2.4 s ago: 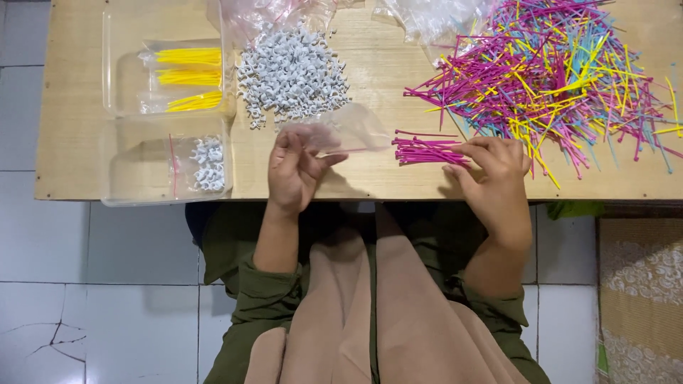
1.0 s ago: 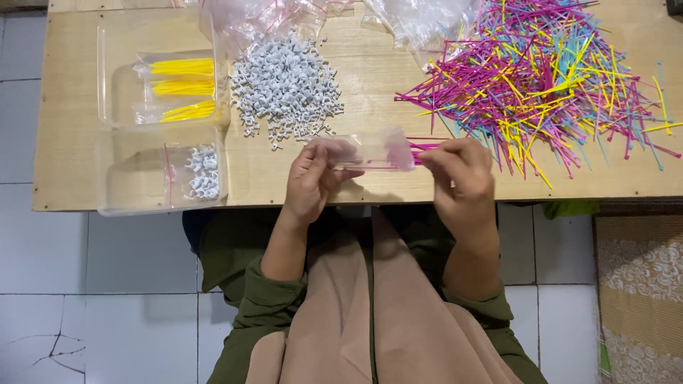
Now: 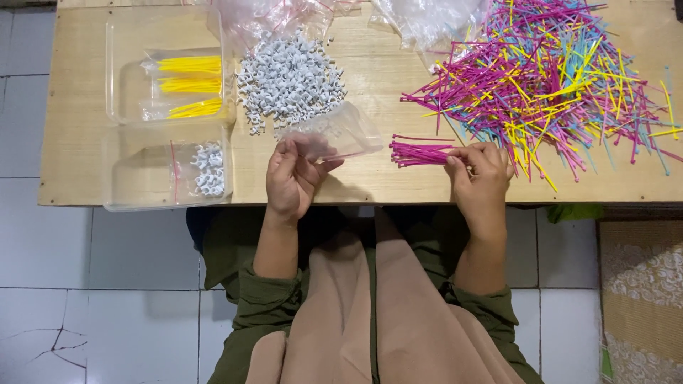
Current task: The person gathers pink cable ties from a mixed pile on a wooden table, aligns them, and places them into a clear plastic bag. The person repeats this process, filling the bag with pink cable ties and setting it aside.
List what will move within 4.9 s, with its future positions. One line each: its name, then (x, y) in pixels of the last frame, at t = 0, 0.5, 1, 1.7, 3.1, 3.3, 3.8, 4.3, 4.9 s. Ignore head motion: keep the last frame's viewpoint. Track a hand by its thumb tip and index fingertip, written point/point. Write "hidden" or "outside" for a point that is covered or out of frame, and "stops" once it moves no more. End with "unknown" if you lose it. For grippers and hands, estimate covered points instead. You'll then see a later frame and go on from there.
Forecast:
small clear plastic bag: (336, 135) (348, 138) (362, 129) (356, 136) (370, 148) (373, 149) (342, 134) (353, 138) (375, 148)
bunch of pink cable ties: (423, 154) (427, 151) (420, 151) (416, 150) (375, 162) (376, 163) (356, 151) (361, 155) (381, 161)
left hand: (286, 143)/(302, 142) (298, 143)/(313, 142) (318, 133)/(337, 134) (301, 138)/(321, 138) (320, 144)/(338, 146) (325, 142)/(343, 145) (293, 139)/(310, 138) (304, 139)/(321, 140) (330, 142)/(347, 144)
right hand: (446, 157)/(449, 155) (463, 147)/(461, 150) (430, 134)/(430, 137) (427, 150)/(419, 150) (415, 152)/(419, 157) (416, 152)/(407, 160) (430, 162)/(437, 163) (458, 151)/(458, 155) (451, 144)/(441, 143)

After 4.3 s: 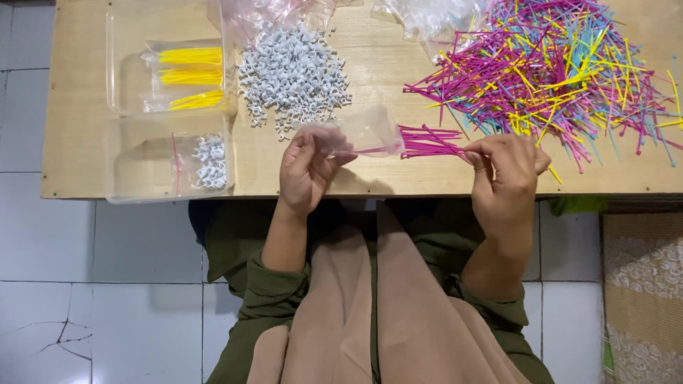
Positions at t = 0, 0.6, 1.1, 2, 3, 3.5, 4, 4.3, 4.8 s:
small clear plastic bag: (355, 133) (378, 143) (352, 129) (385, 149) (352, 129) (372, 139) (364, 136) (351, 130) (352, 131)
bunch of pink cable ties: (364, 150) (383, 157) (364, 144) (387, 162) (364, 146) (383, 156) (375, 154) (363, 148) (364, 149)
left hand: (306, 134)/(324, 135) (332, 137)/(349, 139) (307, 132)/(321, 131) (341, 142)/(361, 142) (304, 132)/(320, 133) (325, 136)/(342, 138) (317, 136)/(332, 136) (303, 134)/(319, 134) (305, 135)/(321, 134)
right hand: (462, 146)/(462, 150) (456, 139)/(445, 138) (455, 152)/(462, 152) (423, 145)/(422, 165) (446, 143)/(449, 143) (430, 140)/(433, 145) (434, 144)/(435, 137) (430, 150)/(436, 146) (441, 139)/(443, 142)

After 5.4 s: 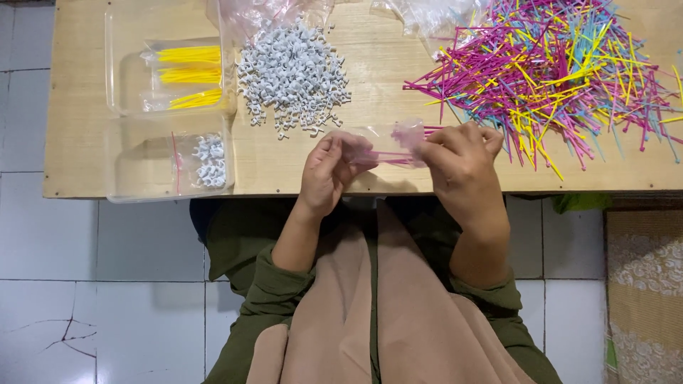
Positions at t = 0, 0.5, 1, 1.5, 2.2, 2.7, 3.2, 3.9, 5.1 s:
small clear plastic bag: (379, 145) (338, 124) (342, 127) (361, 135) (349, 121) (347, 123) (356, 129) (371, 131) (355, 121)
bunch of pink cable ties: (383, 159) (350, 141) (354, 145) (371, 153) (361, 143) (359, 144) (364, 150) (373, 149) (364, 144)
left hand: (334, 139)/(350, 142) (291, 133)/(305, 131) (295, 135)/(309, 134) (312, 137)/(329, 136) (317, 135)/(322, 133) (312, 137)/(317, 132) (319, 138)/(326, 133) (331, 142)/(340, 134) (329, 140)/(334, 133)
right hand: (418, 144)/(416, 156) (436, 156)/(446, 143) (444, 145)/(447, 149) (435, 139)/(433, 143) (436, 153)/(442, 145) (441, 141)/(442, 144) (462, 133)/(462, 137) (415, 162)/(410, 127) (463, 133)/(458, 135)

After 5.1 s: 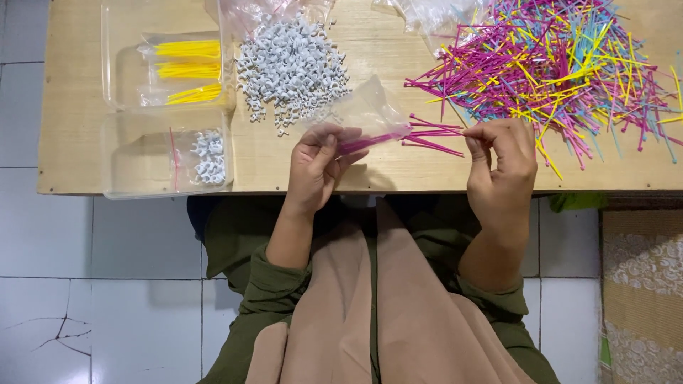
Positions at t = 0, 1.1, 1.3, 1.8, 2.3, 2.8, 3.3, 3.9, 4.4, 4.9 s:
small clear plastic bag: (357, 118) (347, 118) (347, 118) (368, 125) (371, 127) (359, 122) (364, 124) (376, 136) (370, 133) (358, 137)
bunch of pink cable ties: (366, 142) (358, 142) (358, 142) (375, 148) (378, 151) (368, 147) (372, 149) (381, 156) (374, 151) (368, 157)
left hand: (331, 137)/(337, 130) (319, 139)/(326, 132) (318, 138)/(325, 130) (335, 139)/(346, 133) (336, 140)/(350, 134) (324, 138)/(338, 133) (328, 139)/(341, 132) (341, 141)/(355, 137) (340, 141)/(348, 134) (331, 140)/(336, 137)
right hand: (468, 132)/(462, 134) (436, 143)/(441, 143) (445, 134)/(448, 137) (445, 131)/(443, 135) (451, 128)/(440, 120) (433, 141)/(439, 143) (469, 129)/(469, 132) (433, 135)/(424, 121) (397, 158)/(401, 121) (420, 142)/(431, 124)

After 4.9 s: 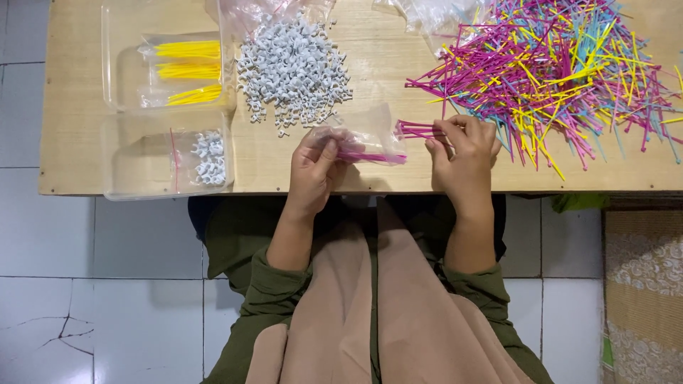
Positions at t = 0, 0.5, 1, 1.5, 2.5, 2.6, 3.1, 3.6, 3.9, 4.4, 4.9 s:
small clear plastic bag: (360, 137) (360, 130) (369, 134) (364, 130) (354, 127) (354, 128) (367, 134) (379, 139) (370, 124) (358, 122) (359, 125)
bunch of pink cable ties: (369, 157) (367, 152) (376, 154) (370, 150) (362, 149) (362, 149) (376, 154) (387, 158) (376, 144) (367, 144) (368, 147)
left hand: (332, 139)/(337, 136) (324, 137)/(333, 135) (334, 139)/(343, 136) (324, 136)/(339, 131) (315, 137)/(330, 133) (315, 137)/(329, 133) (329, 141)/(343, 135) (346, 142)/(359, 135) (333, 136)/(347, 124) (321, 136)/(334, 127) (321, 137)/(334, 131)
right hand: (422, 141)/(433, 123) (437, 132)/(443, 133) (428, 140)/(422, 144) (446, 126)/(441, 123) (454, 126)/(460, 131) (456, 124)/(462, 130) (443, 144)/(449, 150) (439, 140)/(430, 132) (409, 162)/(412, 117) (426, 147)/(440, 143) (453, 132)/(455, 137)

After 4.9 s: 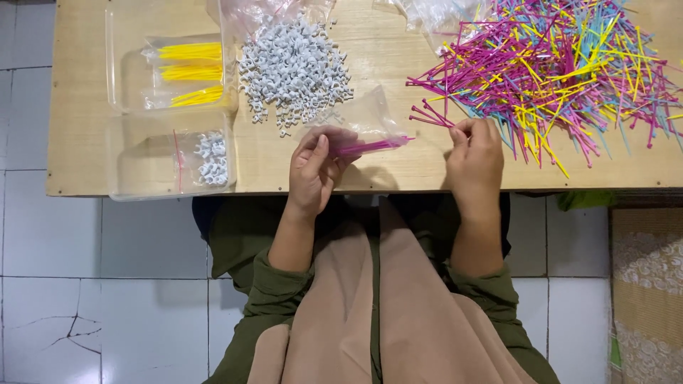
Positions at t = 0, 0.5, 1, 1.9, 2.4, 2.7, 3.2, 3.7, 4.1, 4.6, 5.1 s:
small clear plastic bag: (360, 125) (381, 139) (369, 123) (365, 111) (386, 140) (388, 149) (388, 165) (388, 157) (382, 165) (425, 155) (383, 176)
bunch of pink cable ties: (368, 147) (385, 157) (377, 143) (371, 135) (393, 157) (388, 167) (385, 181) (378, 180) (377, 182) (422, 171) (395, 191)
left hand: (321, 137)/(334, 131) (347, 142)/(362, 138) (331, 136)/(344, 128) (321, 135)/(336, 121) (361, 159)/(361, 138) (359, 160)/(364, 149) (353, 158)/(371, 154) (329, 153)/(355, 151) (322, 153)/(350, 150) (361, 159)/(375, 149) (367, 150)/(385, 142)
right hand: (454, 132)/(456, 137) (424, 150)/(427, 149) (413, 158)/(417, 110) (431, 131)/(441, 127) (393, 169)/(409, 128) (409, 147)/(419, 147) (388, 157)/(399, 145) (444, 173)/(437, 104) (424, 139)/(427, 149) (397, 156)/(379, 131) (375, 217)/(365, 200)

